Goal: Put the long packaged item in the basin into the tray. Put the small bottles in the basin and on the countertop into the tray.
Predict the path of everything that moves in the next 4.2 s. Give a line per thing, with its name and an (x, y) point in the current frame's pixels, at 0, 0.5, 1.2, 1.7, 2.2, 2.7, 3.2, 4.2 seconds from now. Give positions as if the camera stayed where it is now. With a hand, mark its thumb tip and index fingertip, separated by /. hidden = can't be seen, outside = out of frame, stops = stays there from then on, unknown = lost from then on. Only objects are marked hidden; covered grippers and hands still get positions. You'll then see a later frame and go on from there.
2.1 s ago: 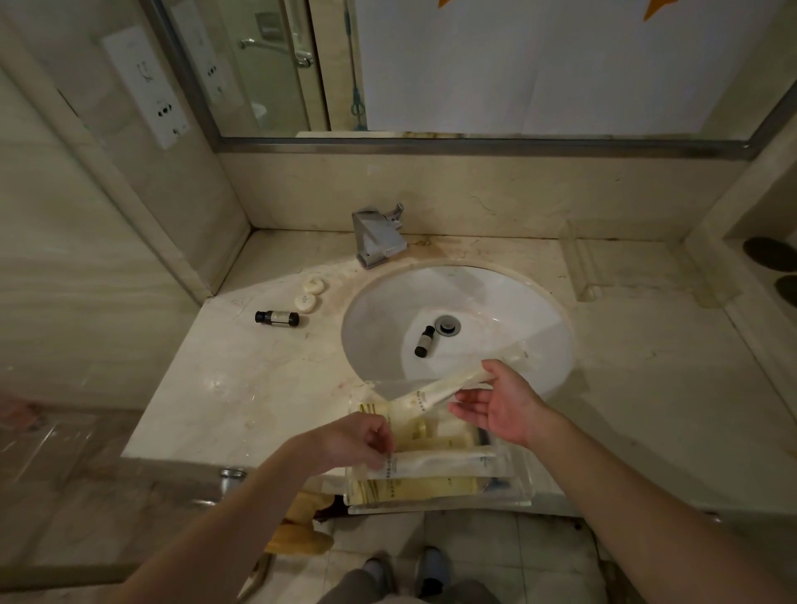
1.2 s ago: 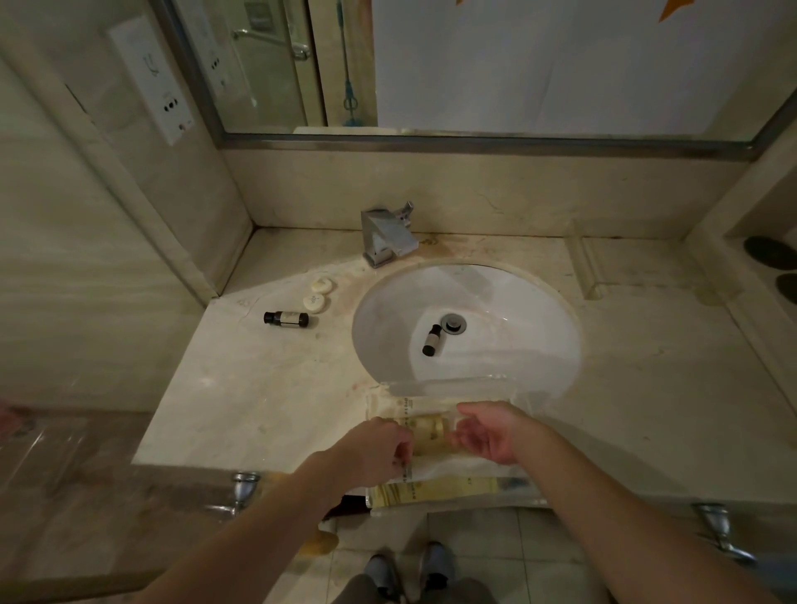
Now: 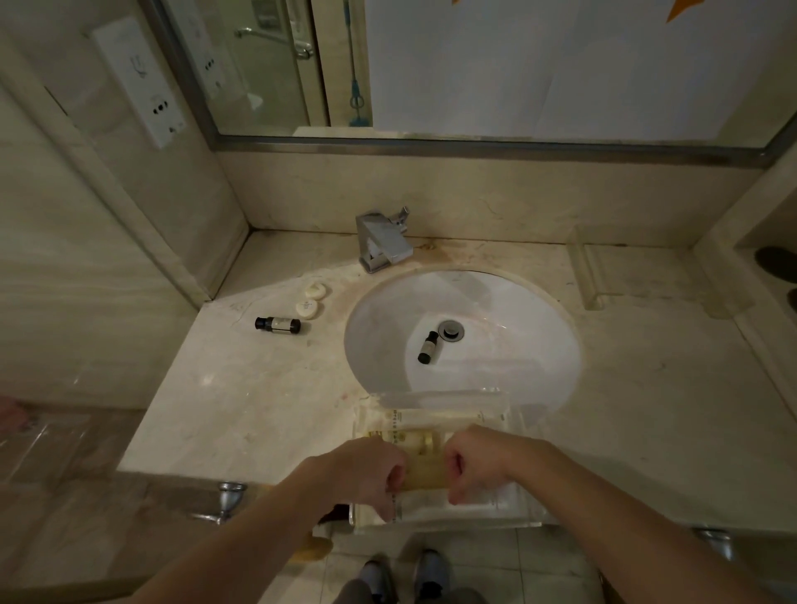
small dark bottle with white label: (279, 325) (279, 325) (279, 322) (278, 317) (308, 309) (361, 328) (390, 372) (393, 451)
small dark bottle with white label: (428, 347) (428, 347) (427, 346) (414, 337) (399, 325) (413, 338) (446, 375) (444, 444)
left hand: (392, 511)/(393, 485) (331, 358)/(333, 358) (289, 310)/(263, 333) (279, 316)/(285, 325) (309, 302)/(308, 309) (369, 333)/(370, 327) (390, 397)/(398, 364) (387, 452)/(389, 429)
right hand: (451, 497)/(455, 479) (451, 349)/(451, 352) (420, 348)/(429, 328) (424, 360)/(419, 349) (395, 325)/(397, 310) (428, 333)/(427, 320) (468, 365)/(470, 368) (463, 444)/(447, 434)

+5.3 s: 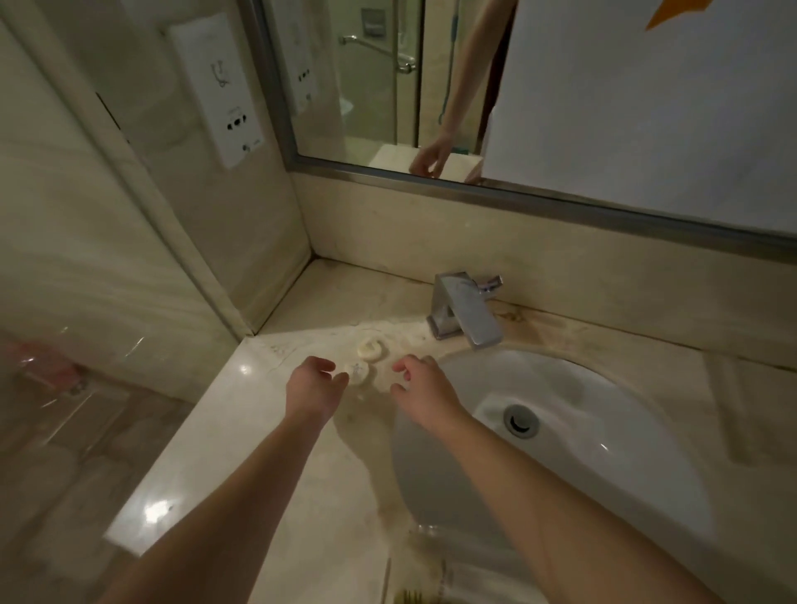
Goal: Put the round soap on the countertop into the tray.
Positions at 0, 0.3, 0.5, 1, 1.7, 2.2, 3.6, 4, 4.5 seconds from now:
round white soap: (356, 371) (353, 369) (355, 371) (367, 385) (438, 501) outside outside outside outside
round white soap: (371, 349) (366, 349) (375, 356) (402, 374) (484, 516) outside outside outside outside
left hand: (343, 374)/(332, 367) (359, 374)/(338, 354) (365, 380)/(350, 356) (379, 401)/(365, 376) (437, 524)/(452, 477) outside/(486, 584) outside outside outside
right hand: (395, 383)/(394, 365) (380, 364)/(364, 330) (375, 364)/(356, 339) (395, 387)/(395, 360) (491, 503)/(487, 511) outside/(505, 581) outside outside outside

